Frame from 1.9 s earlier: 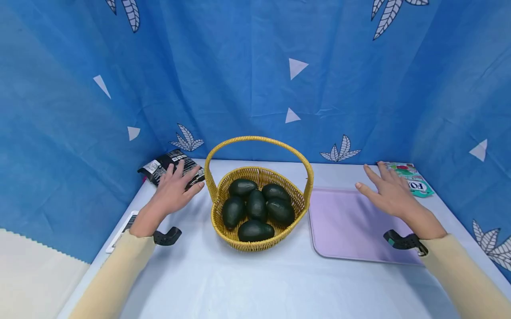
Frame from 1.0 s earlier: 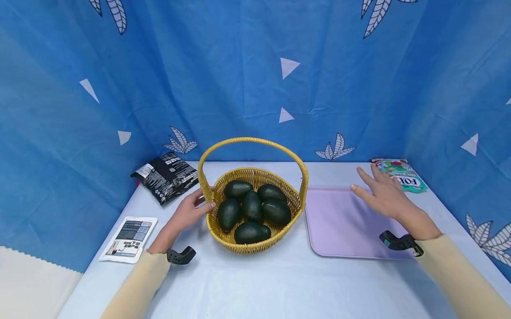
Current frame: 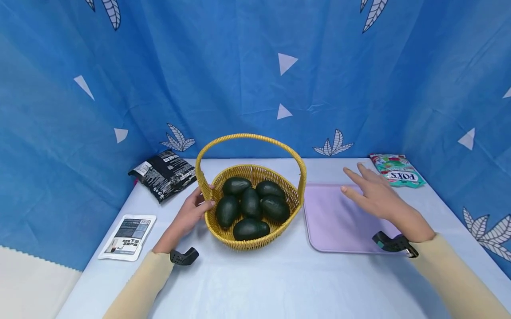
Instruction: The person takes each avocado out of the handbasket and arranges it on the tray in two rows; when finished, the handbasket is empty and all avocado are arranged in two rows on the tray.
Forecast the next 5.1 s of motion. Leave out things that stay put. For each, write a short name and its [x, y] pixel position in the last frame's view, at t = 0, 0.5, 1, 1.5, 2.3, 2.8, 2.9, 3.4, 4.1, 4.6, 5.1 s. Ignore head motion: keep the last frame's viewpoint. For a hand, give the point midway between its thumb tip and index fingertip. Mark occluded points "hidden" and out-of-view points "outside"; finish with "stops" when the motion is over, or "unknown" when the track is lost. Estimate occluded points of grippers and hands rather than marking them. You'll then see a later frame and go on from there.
dark green avocado: [275, 208] [275, 208] [275, 208] [275, 208] [271, 207] [270, 206] [271, 206] [271, 206] [293, 202] [335, 184] [325, 183]
right hand: [344, 180] [321, 196] [286, 216] [265, 214] [265, 211] [265, 212] [265, 212] [265, 212] [290, 201] [335, 180] [325, 175]

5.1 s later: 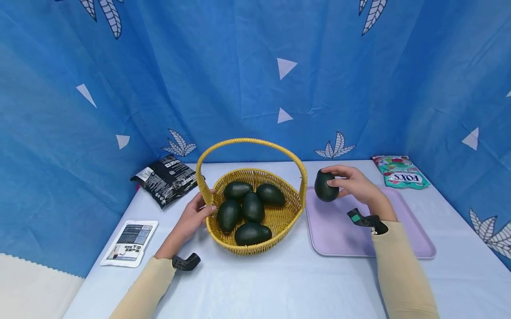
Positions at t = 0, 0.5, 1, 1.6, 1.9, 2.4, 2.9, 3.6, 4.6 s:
dark green avocado: [327, 186] [318, 195] stops
right hand: [326, 177] [314, 187] [312, 186] [316, 184] [323, 178] [331, 175] [312, 196] [261, 217] [240, 241]

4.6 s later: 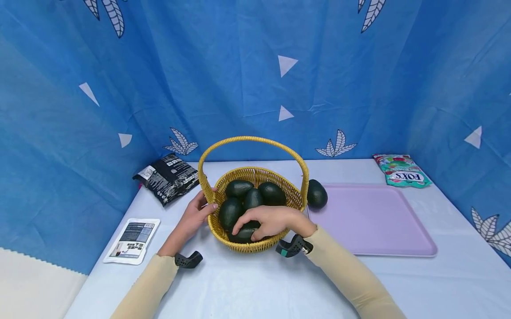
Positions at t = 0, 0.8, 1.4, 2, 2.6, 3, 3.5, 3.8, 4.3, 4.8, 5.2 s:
dark green avocado: [248, 232] [252, 232] [252, 229] [271, 214] [311, 223] [337, 209] [349, 192] [349, 192] [348, 193] [352, 191] [353, 191]
right hand: [242, 239] [245, 237] [245, 234] [266, 216] [309, 224] [336, 207] [349, 187] [348, 185] [347, 187] [350, 186] [352, 185]

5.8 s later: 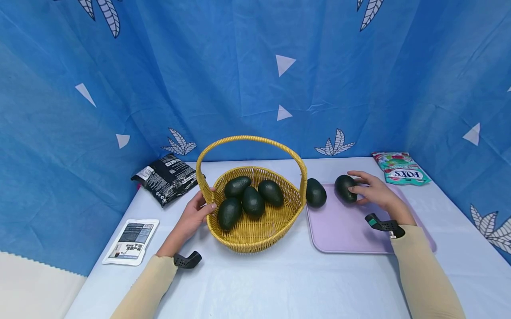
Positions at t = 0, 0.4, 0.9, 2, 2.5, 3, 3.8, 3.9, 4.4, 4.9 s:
dark green avocado: [253, 201] [253, 201] [253, 201] [253, 201] [253, 201] [253, 201] [253, 203] [253, 204] [254, 214] [254, 217]
right hand: [350, 181] [338, 184] [348, 182] [363, 170] [338, 178] [302, 203] [251, 198] [249, 199] [246, 215] [244, 221]

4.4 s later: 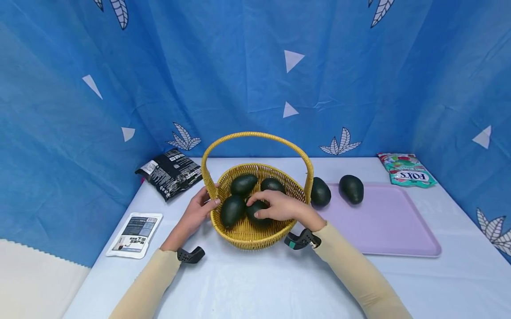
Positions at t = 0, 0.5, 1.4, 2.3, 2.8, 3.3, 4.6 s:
dark green avocado: [258, 212] [258, 214] [261, 213] [320, 217] [368, 205] [396, 193] [403, 193]
right hand: [250, 212] [248, 218] [253, 217] [317, 220] [366, 202] [391, 188] [404, 185]

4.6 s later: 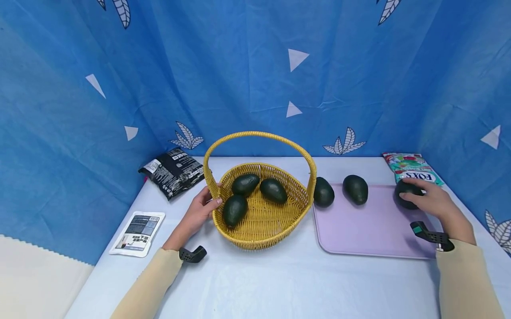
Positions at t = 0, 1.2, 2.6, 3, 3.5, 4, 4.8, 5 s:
dark green avocado: [273, 191] [273, 191] [273, 191] [273, 191] [271, 191] [271, 193] [269, 203] [269, 203]
right hand: [409, 186] [413, 173] [316, 204] [284, 207] [263, 195] [266, 199] [261, 207] [261, 206]

